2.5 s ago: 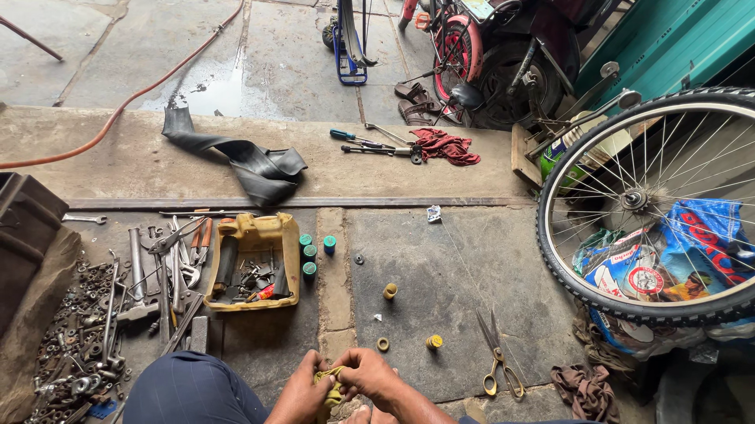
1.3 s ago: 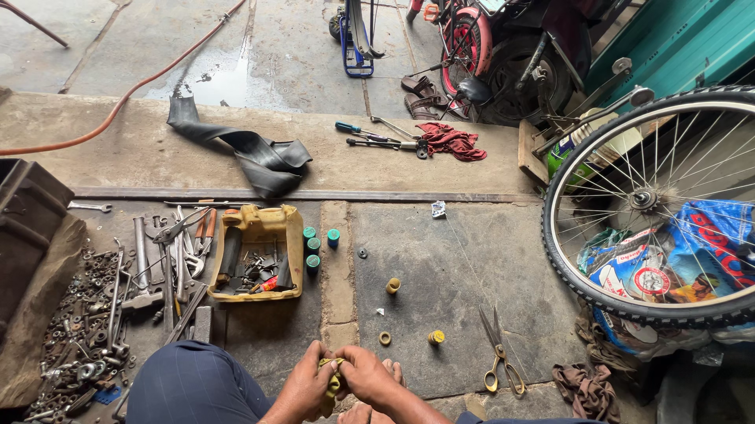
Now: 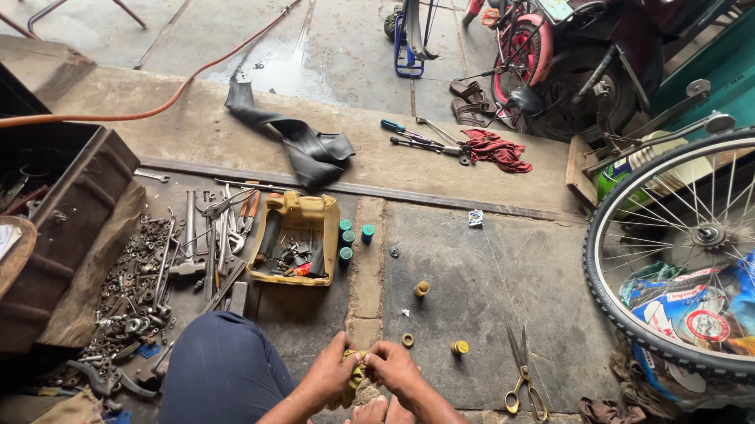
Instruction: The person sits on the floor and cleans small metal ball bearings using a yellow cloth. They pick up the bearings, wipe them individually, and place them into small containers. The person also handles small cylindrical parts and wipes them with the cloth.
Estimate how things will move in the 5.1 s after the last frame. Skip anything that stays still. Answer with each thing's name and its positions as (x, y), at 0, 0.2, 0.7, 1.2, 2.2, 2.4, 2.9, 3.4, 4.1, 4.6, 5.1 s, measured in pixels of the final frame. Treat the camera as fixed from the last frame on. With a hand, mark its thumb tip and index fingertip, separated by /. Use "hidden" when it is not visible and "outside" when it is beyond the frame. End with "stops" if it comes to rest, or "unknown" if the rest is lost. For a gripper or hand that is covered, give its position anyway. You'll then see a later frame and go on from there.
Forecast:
left hand: (356, 355)/(348, 351) (356, 354)/(349, 350) (361, 356)/(356, 355) (361, 358)/(355, 356) (361, 358)/(356, 355) (358, 359)/(354, 358) (364, 368)/(358, 364) (363, 363)/(358, 361) (364, 363)/(360, 357) (362, 370)/(358, 363) (353, 360)/(352, 356)
right hand: (363, 355)/(366, 362) (360, 358)/(363, 366) (369, 360)/(357, 355) (367, 361)/(363, 364) (365, 362)/(358, 354) (367, 363)/(363, 361) (368, 375)/(361, 380) (368, 370)/(358, 374) (369, 370)/(364, 380) (363, 376)/(363, 389) (364, 363)/(367, 369)

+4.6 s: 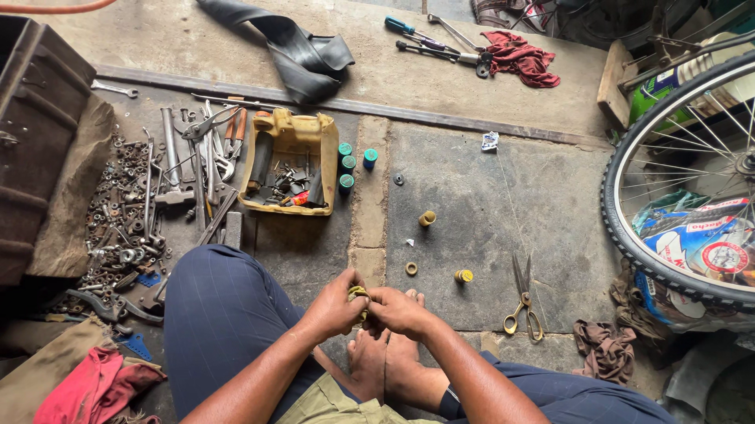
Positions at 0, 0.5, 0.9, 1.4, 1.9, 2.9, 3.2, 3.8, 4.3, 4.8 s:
right hand: (363, 301)/(363, 313) (364, 289)/(366, 294) (365, 285)/(369, 292) (363, 288)/(368, 299) (372, 283)/(370, 293) (379, 295)/(364, 287) (371, 303)/(360, 299) (367, 296)/(366, 297) (367, 292)/(359, 290) (363, 293)/(359, 296)

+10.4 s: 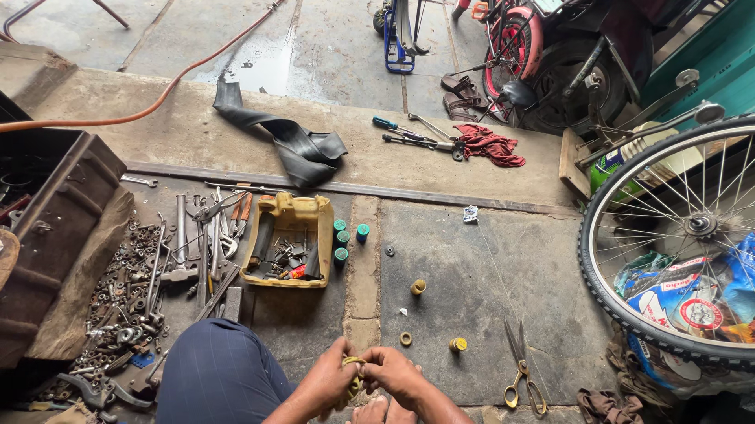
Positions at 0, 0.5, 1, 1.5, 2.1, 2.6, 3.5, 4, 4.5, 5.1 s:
yellow cloth: (354, 375) (353, 375) (355, 380) (356, 378) (354, 379) (354, 376) (350, 399) (371, 367) (362, 408) (364, 377)
left hand: (356, 365)/(351, 360) (355, 369)/(349, 364) (359, 371)/(355, 370) (359, 372)/(355, 368) (357, 372)/(355, 371) (353, 369)/(351, 359) (361, 370)/(354, 364) (365, 377)/(358, 368) (383, 374)/(380, 356) (364, 378)/(360, 380)
right hand: (357, 368)/(354, 369) (357, 371)/(352, 370) (359, 376)/(358, 375) (360, 380)/(357, 376) (359, 379)/(355, 377) (360, 364)/(359, 367) (381, 360)/(377, 359) (384, 360)/(381, 357) (369, 382)/(364, 370) (372, 371)/(365, 371)

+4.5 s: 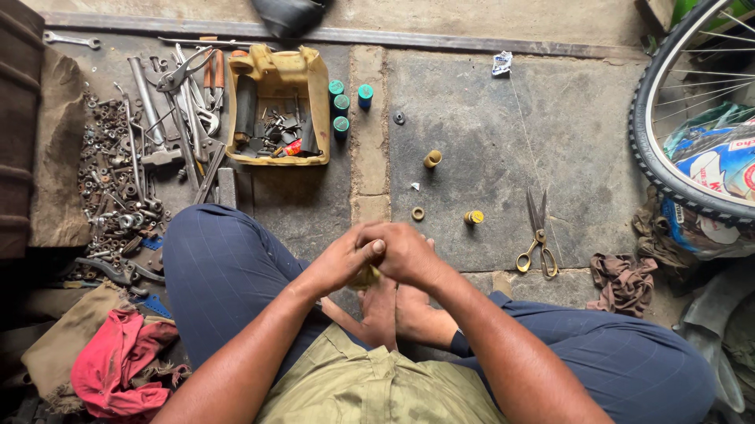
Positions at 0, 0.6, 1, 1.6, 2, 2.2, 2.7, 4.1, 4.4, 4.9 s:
yellow cloth: (365, 276) (367, 245) (361, 250) (360, 252) (361, 244) (359, 255) (363, 248) (359, 266) stops
left hand: (385, 246)/(382, 226) (367, 247)/(363, 248) (363, 244)/(362, 253) (362, 240)/(360, 258) (363, 241)/(358, 260) (359, 241)/(358, 258) (363, 250)/(362, 266) (361, 254)/(364, 267) (361, 247)/(363, 264) (363, 245)/(365, 261)

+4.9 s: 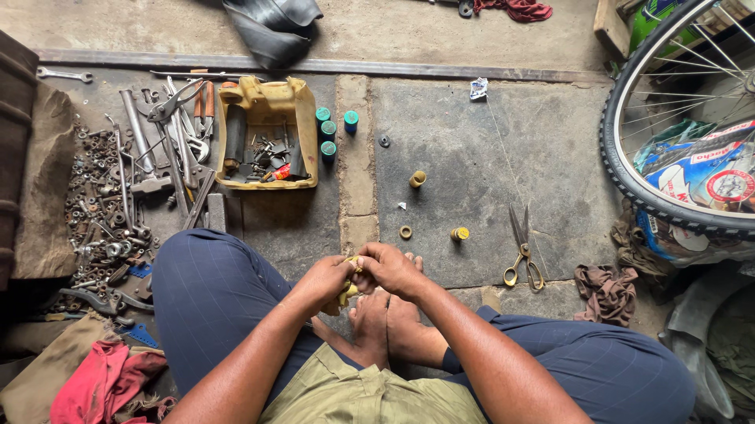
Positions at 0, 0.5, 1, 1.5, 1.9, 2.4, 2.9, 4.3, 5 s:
right hand: (359, 261)/(356, 263) (371, 256)/(359, 251) (361, 266)/(360, 270) (360, 262)/(362, 269) (362, 255)/(364, 261) (360, 265)/(355, 267) (363, 260)/(357, 257) (363, 259)/(356, 255) (371, 259)/(364, 249)

